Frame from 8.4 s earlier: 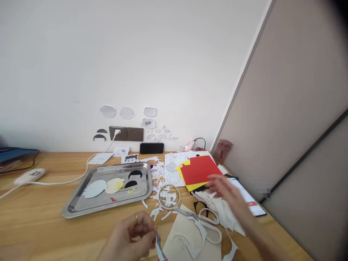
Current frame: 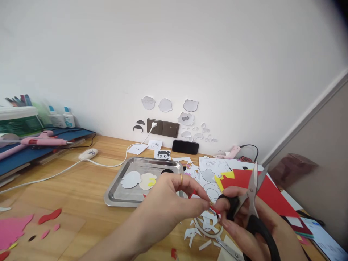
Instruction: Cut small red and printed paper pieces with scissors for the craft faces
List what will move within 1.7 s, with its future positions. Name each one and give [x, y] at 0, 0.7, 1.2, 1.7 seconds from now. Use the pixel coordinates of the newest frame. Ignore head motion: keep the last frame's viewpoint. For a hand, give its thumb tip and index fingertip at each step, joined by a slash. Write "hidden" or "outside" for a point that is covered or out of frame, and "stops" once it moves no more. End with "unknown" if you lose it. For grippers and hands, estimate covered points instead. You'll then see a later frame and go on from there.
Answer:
black-handled scissors: [251, 206] [246, 206] [241, 205] [236, 203]
small red and printed paper piece: [207, 204] [209, 199] [211, 197] [208, 191]
left hand: [208, 205]/[209, 205] [219, 211]/[221, 213] [216, 207]/[217, 212] [209, 198]/[210, 201]
right hand: [218, 214]/[223, 196] [219, 210]/[225, 196] [213, 208]/[218, 194] [214, 209]/[221, 193]

